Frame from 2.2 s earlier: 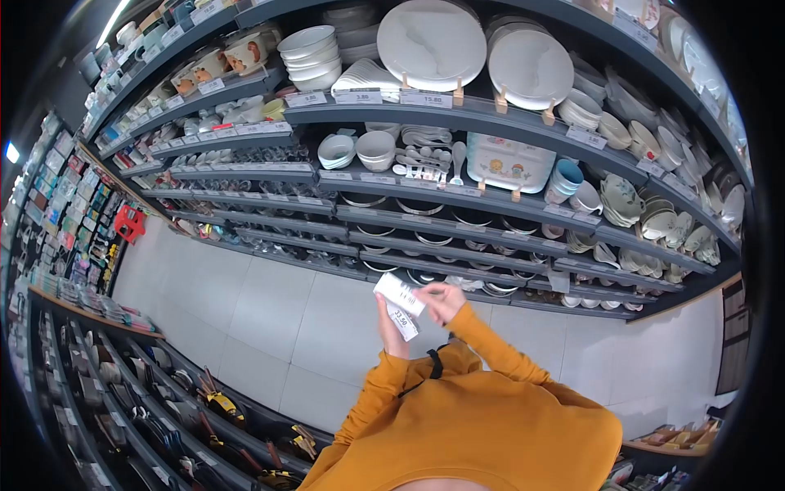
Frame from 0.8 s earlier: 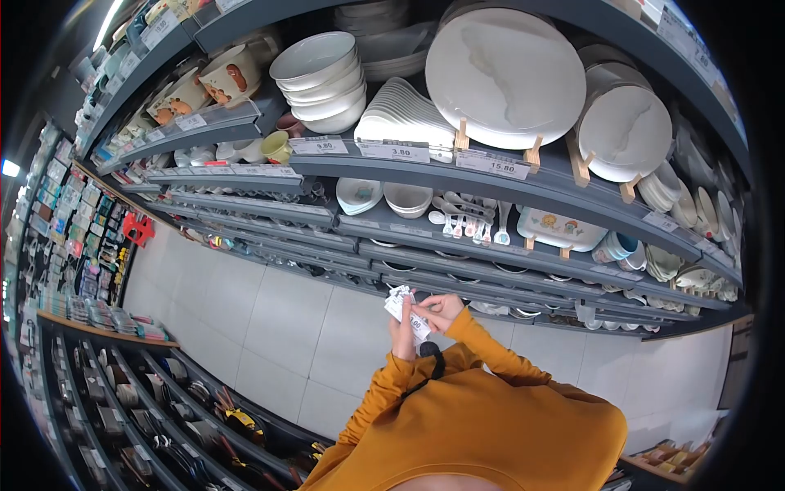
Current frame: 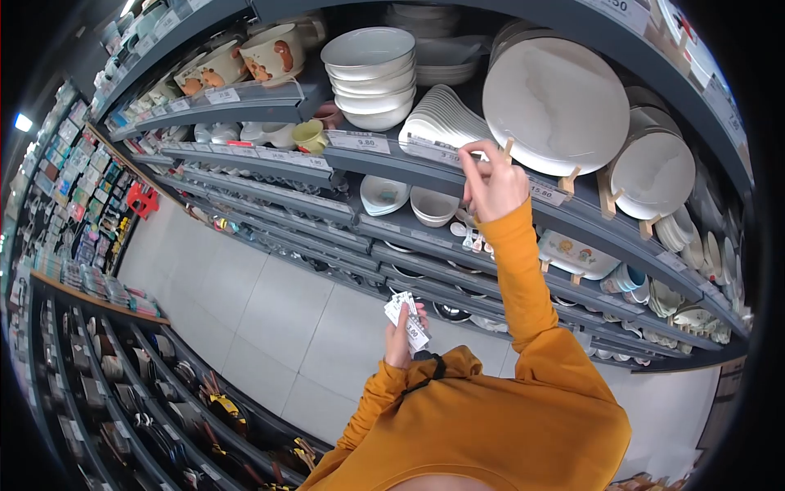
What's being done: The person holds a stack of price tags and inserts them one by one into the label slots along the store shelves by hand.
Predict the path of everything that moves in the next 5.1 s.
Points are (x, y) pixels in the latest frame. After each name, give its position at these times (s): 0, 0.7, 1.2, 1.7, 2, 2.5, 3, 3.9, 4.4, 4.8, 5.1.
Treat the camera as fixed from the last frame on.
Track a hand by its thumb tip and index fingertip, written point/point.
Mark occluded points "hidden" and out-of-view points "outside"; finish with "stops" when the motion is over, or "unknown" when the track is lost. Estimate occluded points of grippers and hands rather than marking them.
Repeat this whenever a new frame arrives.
stack of white price tags: (407, 322) (370, 315) (355, 335) (335, 304) (298, 294) (234, 293) (215, 287) (244, 265) (245, 271) (243, 258) (242, 255)
price tag marked 3.80: (434, 151) (379, 323) (365, 342) (345, 313) (308, 303) hidden hidden hidden hidden hidden hidden
white price tag: (380, 225) (380, 225) (377, 221) (354, 302) (312, 289) hidden hidden hidden hidden hidden hidden
white price tag: (310, 161) (310, 161) (310, 161) (310, 161) (310, 161) (310, 161) (294, 158) (242, 251) hidden hidden hidden
white price tag: hidden hidden hidden hidden hidden (222, 197) (222, 197) (222, 197) (250, 185) (218, 210) (206, 233)
left hand: (403, 305)/(419, 305) (359, 300)/(376, 294) (346, 320)/(355, 311) (326, 292)/(343, 285) (292, 280)/(311, 275) (231, 282)/(244, 275) (213, 278)/(225, 269) (239, 252)/(252, 246) (243, 258)/(255, 251) (233, 244)/(252, 240) (240, 244)/(251, 239)
right hand: (462, 157)/(465, 159) (404, 258)/(402, 259) (388, 222)/(394, 223) (356, 295)/(359, 296) (314, 289)/(320, 293) (280, 165)/(292, 153) (278, 156)/(289, 156) (240, 244)/(245, 246) (279, 188)/(287, 187) (253, 222)/(256, 225) (238, 245)/(246, 252)

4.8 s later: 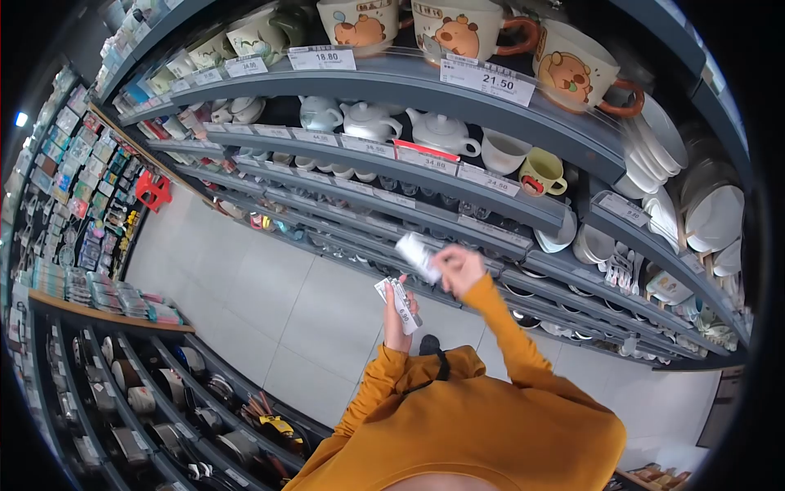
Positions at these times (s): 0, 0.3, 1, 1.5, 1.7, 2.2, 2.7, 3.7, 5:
stack of white price tags: (400, 304) (396, 300) (290, 279) (259, 269) (256, 265) (259, 266) (254, 290) (254, 297) (262, 305)
white price tag: (418, 257) (394, 292) hidden hidden hidden hidden hidden hidden hidden
white price tag: (368, 147) (368, 147) (355, 144) (335, 147) (299, 241) (274, 268) hidden hidden hidden
price tag marked 24.00: (245, 66) (245, 66) (245, 66) (245, 66) (245, 66) (245, 66) (245, 66) (272, 43) hidden
left hand: (385, 286)/(406, 278) (397, 286)/(405, 277) (292, 264)/(309, 265) (264, 254)/(272, 264) (260, 250)/(270, 259) (261, 254)/(277, 259) (249, 275)/(270, 273) (254, 281)/(270, 287) (243, 277)/(248, 261)
right hand: (435, 263)/(434, 265) (411, 293)/(416, 300) (353, 144)/(367, 144) (319, 160)/(329, 162) (291, 246)/(298, 247) (265, 260)/(270, 262) (258, 281)/(258, 282) (226, 56)/(237, 55) (263, 315)/(268, 318)

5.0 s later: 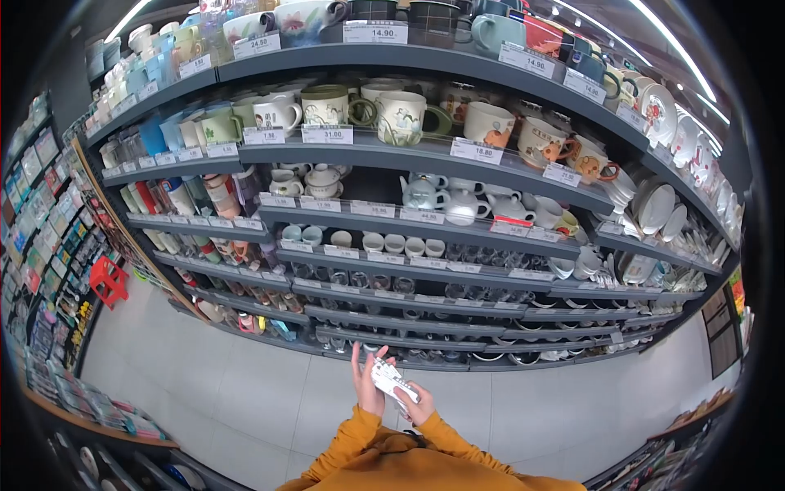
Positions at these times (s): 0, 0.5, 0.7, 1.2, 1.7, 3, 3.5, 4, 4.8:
stack of white price tags: (392, 381) (417, 411) (403, 418) (318, 393) (263, 398) (238, 366) (221, 366) (226, 350) (207, 359)
white price tag: (297, 247) (297, 247) (297, 247) (297, 247) (297, 247) (297, 247) (284, 237) (223, 337) hidden
left hand: (369, 356)/(357, 342) (385, 393)/(410, 383) (378, 399)/(397, 390) (319, 381)/(307, 365) (270, 390)/(282, 384) (238, 347)/(249, 343) (218, 346)/(230, 346) (226, 332)/(238, 331) (205, 340)/(222, 342)
right hand: (396, 390)/(396, 393) (420, 417)/(415, 414) (404, 420)/(400, 419) (349, 406)/(350, 411) (335, 251)/(338, 246) (290, 263)/(297, 253) (285, 241)/(293, 242) (223, 344)/(230, 350) (259, 196)/(267, 195)

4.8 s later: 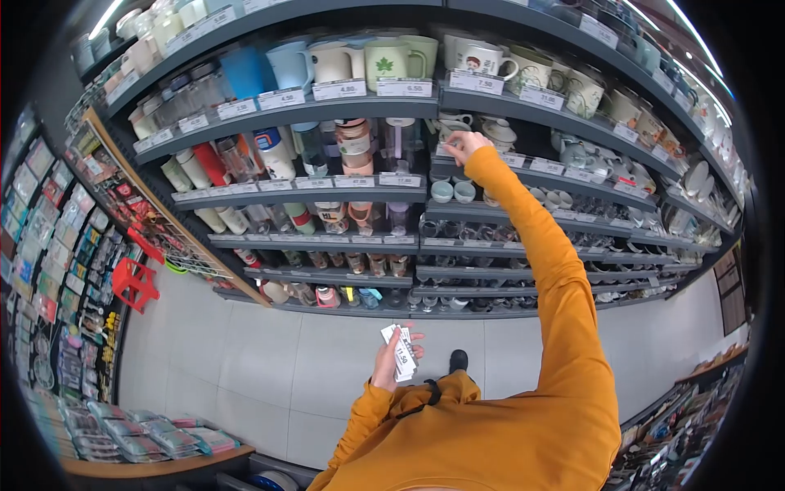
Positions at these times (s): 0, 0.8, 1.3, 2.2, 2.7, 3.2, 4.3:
stack of white price tags: (400, 352) (364, 311) (348, 264) (353, 241) (312, 259) (299, 255) (232, 271)
white price tag: (449, 150) (366, 317) hidden hidden hidden hidden hidden
white price tag: (314, 183) (314, 183) (314, 183) (314, 183) (314, 183) (300, 214) (240, 277)
white price tag: (275, 185) (275, 185) (275, 185) (275, 185) (275, 185) (275, 185) (265, 173)
left hand: (396, 329)/(412, 325) (344, 291)/(359, 281) (337, 242)/(350, 237) (346, 220)/(345, 214) (302, 246)/(299, 239) (284, 241)/(290, 235) (229, 252)/(244, 251)
right hand: (446, 147)/(450, 147) (367, 248)/(369, 256) (344, 76)/(349, 80) (357, 248)/(359, 253) (328, 183)/(332, 176) (310, 205)/(311, 209) (263, 181)/(267, 183)

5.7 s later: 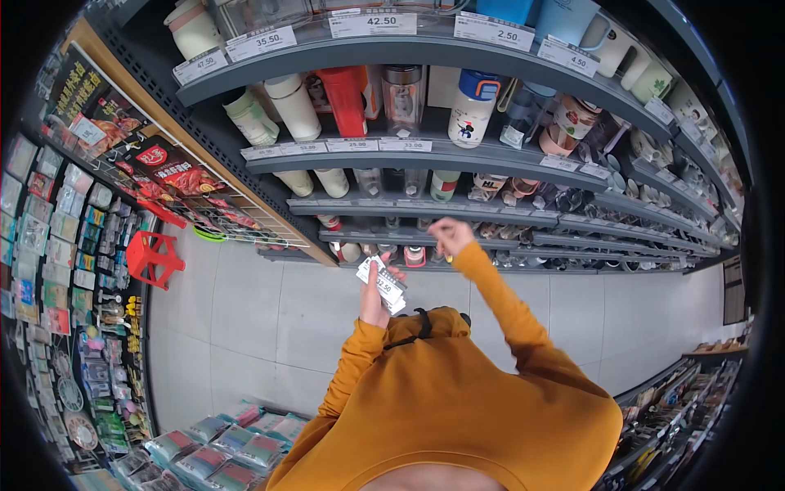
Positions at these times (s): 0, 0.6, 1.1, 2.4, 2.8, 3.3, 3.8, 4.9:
stack of white price tags: (383, 284) (385, 286) (383, 290) (380, 300) (386, 340) (332, 281) (332, 271) (283, 274)
white price tag: hidden hidden hidden (341, 207) (327, 203) (334, 279) hidden hidden
price tag marked 47.50: (200, 65) (200, 65) (200, 65) (200, 65) (200, 65) (200, 65) (200, 65) (217, 84)
left hand: (370, 262)/(388, 258) (377, 264)/(387, 257) (383, 270)/(386, 262) (378, 284)/(379, 275) (379, 320)/(399, 322) (318, 262)/(338, 257) (320, 251)/(333, 253) (261, 260)/(281, 249)
right hand: (432, 229)/(431, 233) (431, 224)/(434, 231) (391, 235)/(397, 234) (351, 222)/(354, 210) (335, 203)/(338, 201) (343, 273)/(342, 276) (201, 81)/(212, 54) (226, 100)/(233, 99)

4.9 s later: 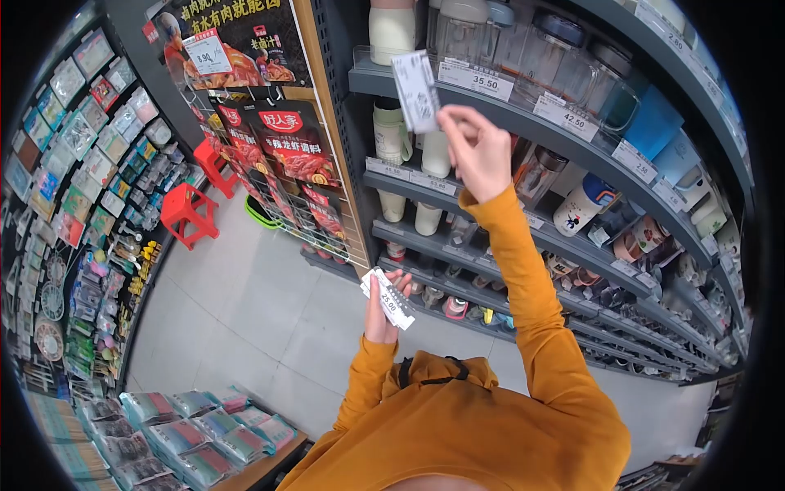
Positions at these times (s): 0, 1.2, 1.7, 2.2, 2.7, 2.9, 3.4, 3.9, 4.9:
stack of white price tags: (388, 298) (402, 288) (370, 367) (374, 303) (398, 329) (430, 356) (496, 394) (525, 386) (556, 376)
price tag marked 47.50: (416, 92) (424, 88) (388, 37) (384, 58) (390, 60) stops
price tag marked 2.50: (634, 162) (634, 162) (634, 162) (634, 162) (634, 162) (634, 162) (638, 163) (660, 210) (550, 378)
left hand: (369, 278)/(392, 274) (385, 266)/(408, 256) (356, 346)/(372, 329) (366, 279)/(387, 278) (412, 318)/(420, 315) (445, 344)/(454, 331) (513, 380)/(515, 364) (527, 364)/(534, 351) (575, 365)/(571, 366)
right hand: (443, 120)/(441, 121) (460, 92)/(455, 80) (400, 39)/(391, 25) (390, 44)/(390, 33) (572, 198)/(576, 189) (629, 169)/(635, 153) (654, 157)/(654, 144) (678, 236)/(675, 225) (652, 300)/(658, 289)

